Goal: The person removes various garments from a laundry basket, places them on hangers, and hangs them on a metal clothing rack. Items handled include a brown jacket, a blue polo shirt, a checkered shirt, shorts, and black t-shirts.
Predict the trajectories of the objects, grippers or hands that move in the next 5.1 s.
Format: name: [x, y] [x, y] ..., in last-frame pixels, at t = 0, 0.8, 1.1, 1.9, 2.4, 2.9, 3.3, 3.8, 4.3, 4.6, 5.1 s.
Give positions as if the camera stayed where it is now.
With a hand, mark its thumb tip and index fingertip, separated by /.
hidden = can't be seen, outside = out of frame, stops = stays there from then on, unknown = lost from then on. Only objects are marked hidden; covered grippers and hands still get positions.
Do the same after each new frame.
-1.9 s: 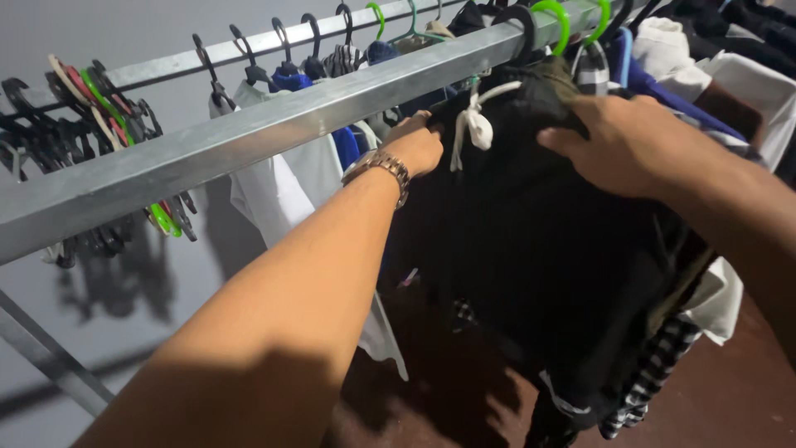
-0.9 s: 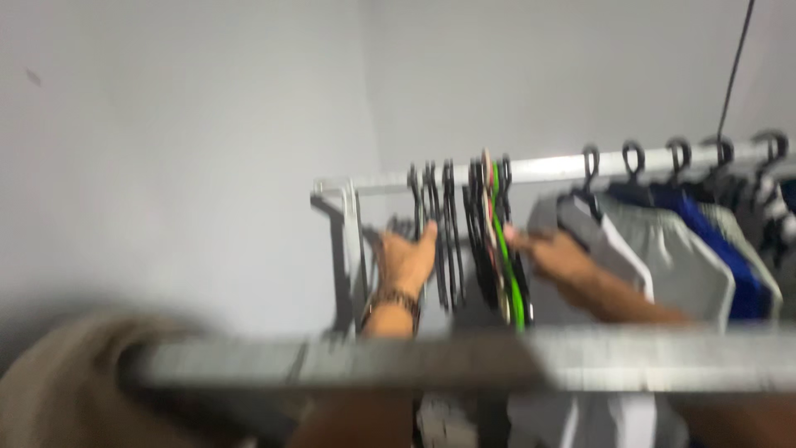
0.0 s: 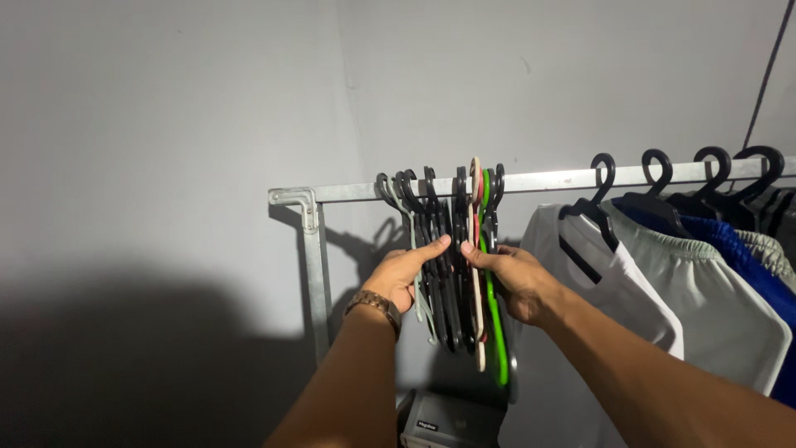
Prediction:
bunch of black hangers: [430, 264] [433, 270] [414, 283] [413, 323] [414, 332] [401, 330] [405, 340] [400, 338] [401, 351] [406, 350] [415, 359]
bunch of multicolored hangers: [488, 268] [486, 277] [480, 280] [526, 241] [523, 228] [507, 248] [504, 230] [510, 236] [493, 255] [499, 258] [513, 264]
left hand: [444, 241]/[447, 250] [448, 239]/[448, 234] [439, 246]/[447, 242] [438, 303]/[444, 301] [443, 313]/[447, 311] [431, 314]/[435, 308] [425, 324]/[420, 318] [413, 337]/[425, 338] [426, 337]/[430, 334] [429, 336]/[435, 334] [433, 340]/[441, 339]
right hand: [467, 250]/[464, 257] [469, 247]/[473, 249] [474, 236]/[473, 244] [518, 205]/[514, 217] [522, 195]/[519, 207] [511, 197]/[504, 208] [509, 185]/[497, 196] [518, 193]/[505, 204] [504, 211]/[494, 214] [508, 215]/[501, 220] [516, 225]/[512, 232]

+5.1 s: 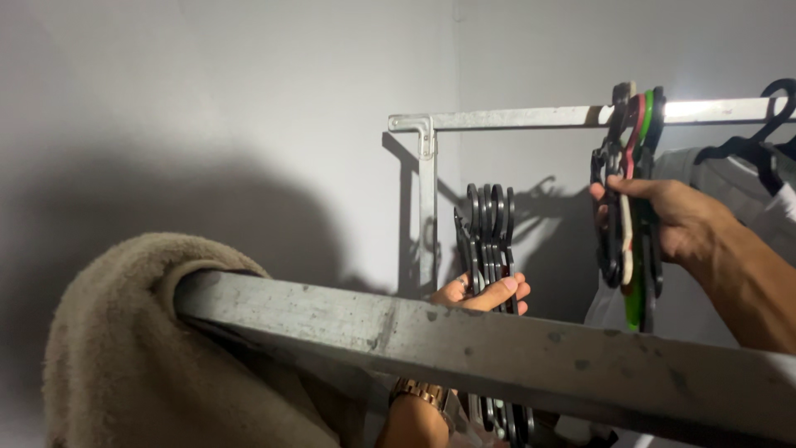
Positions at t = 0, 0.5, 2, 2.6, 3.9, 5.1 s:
bunch of black hangers: [491, 292] [494, 298] outside hidden outside outside
bunch of multicolored hangers: [629, 212] [651, 216] outside hidden hidden hidden
left hand: [509, 279]/[512, 280] [512, 285]/[514, 288] outside unknown
right hand: [609, 178]/[601, 185] [635, 168]/[618, 178] outside unknown

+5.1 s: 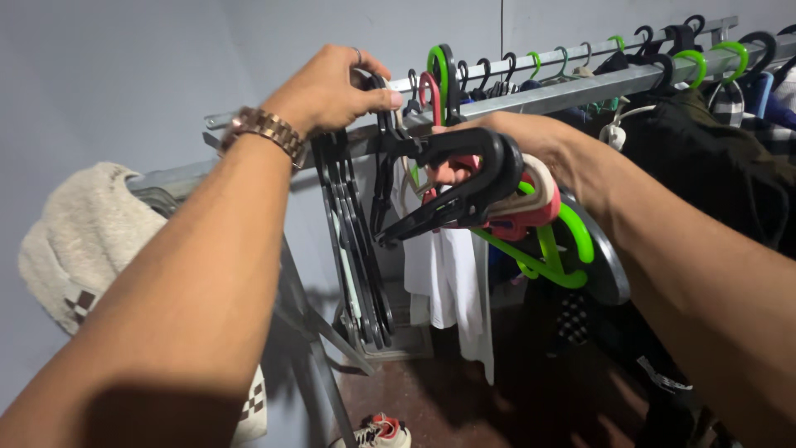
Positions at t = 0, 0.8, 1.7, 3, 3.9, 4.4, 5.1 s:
bunch of multicolored hangers: [504, 193] [478, 195] [358, 195] stops
left hand: [399, 103]/[381, 80] [415, 130]/[402, 94] [520, 128]/[504, 104] outside outside outside unknown
right hand: [444, 134]/[435, 157] [419, 127]/[415, 161] [505, 206]/[494, 210] outside outside outside unknown

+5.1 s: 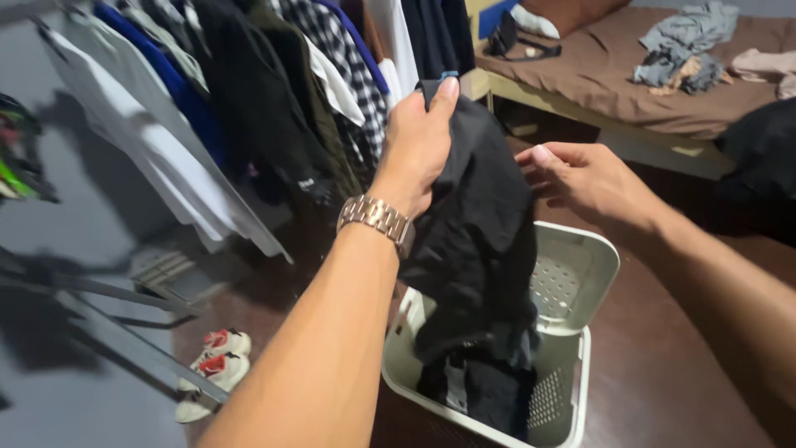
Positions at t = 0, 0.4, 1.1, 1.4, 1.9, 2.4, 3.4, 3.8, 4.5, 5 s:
single black hanger: hidden hidden hidden hidden hidden hidden hidden outside outside [163, 42]
black t-shirt with gray sleeves: [475, 230] [502, 280] [525, 218] [512, 274] [373, 223] [309, 336] [91, 321] outside [11, 318] [152, 308]
left hand: [450, 93]/[445, 124] [481, 110]/[474, 130] [484, 226]/[493, 227] [393, 105]/[451, 111] [180, 151]/[213, 133] outside outside outside outside [47, 118]/[67, 146]
right hand: [532, 153]/[513, 170] [499, 194]/[487, 189] [600, 7]/[576, 38] [555, 221]/[508, 163] [467, 122]/[424, 112] [279, 95]/[268, 122] outside/[12, 180] outside outside/[15, 121] [170, 74]/[178, 82]

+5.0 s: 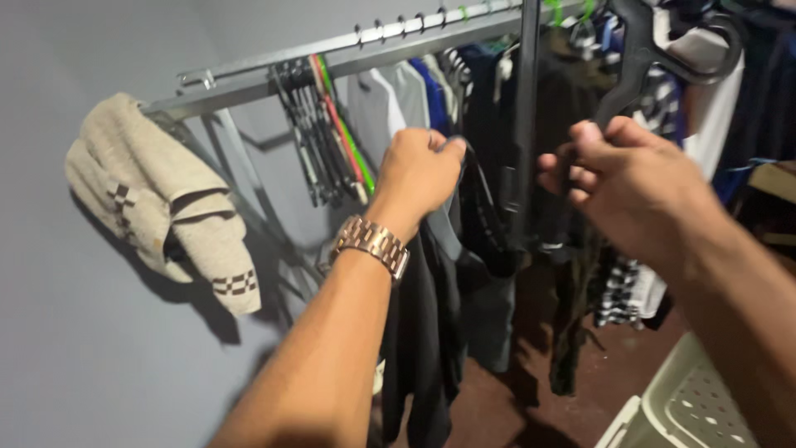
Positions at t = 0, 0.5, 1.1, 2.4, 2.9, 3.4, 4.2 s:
single black hanger: [597, 100] [571, 192] [674, 184] [732, 8] outside [618, 55] [499, 59]
black t-shirt with gray sleeves: [442, 305] [483, 323] [595, 324] [597, 291] [616, 299] [585, 280] [529, 190]
left hand: [460, 138]/[450, 160] [461, 123]/[458, 105] [570, 127]/[535, 135] [537, 85]/[435, 150] [587, 119]/[496, 103] [517, 108]/[483, 95] [506, 113]/[496, 103]
right hand: [579, 125]/[582, 132] [586, 261]/[592, 258] [725, 205]/[726, 208] outside outside [708, 87]/[717, 89] [528, 77]/[541, 76]

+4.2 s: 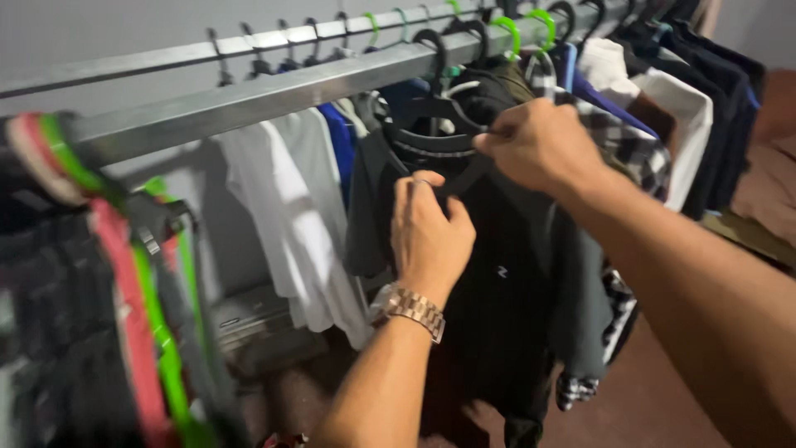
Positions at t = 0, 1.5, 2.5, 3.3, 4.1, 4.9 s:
left hand: [451, 199]/[435, 182] outside outside outside unknown
right hand: [477, 143]/[493, 140] outside outside unknown

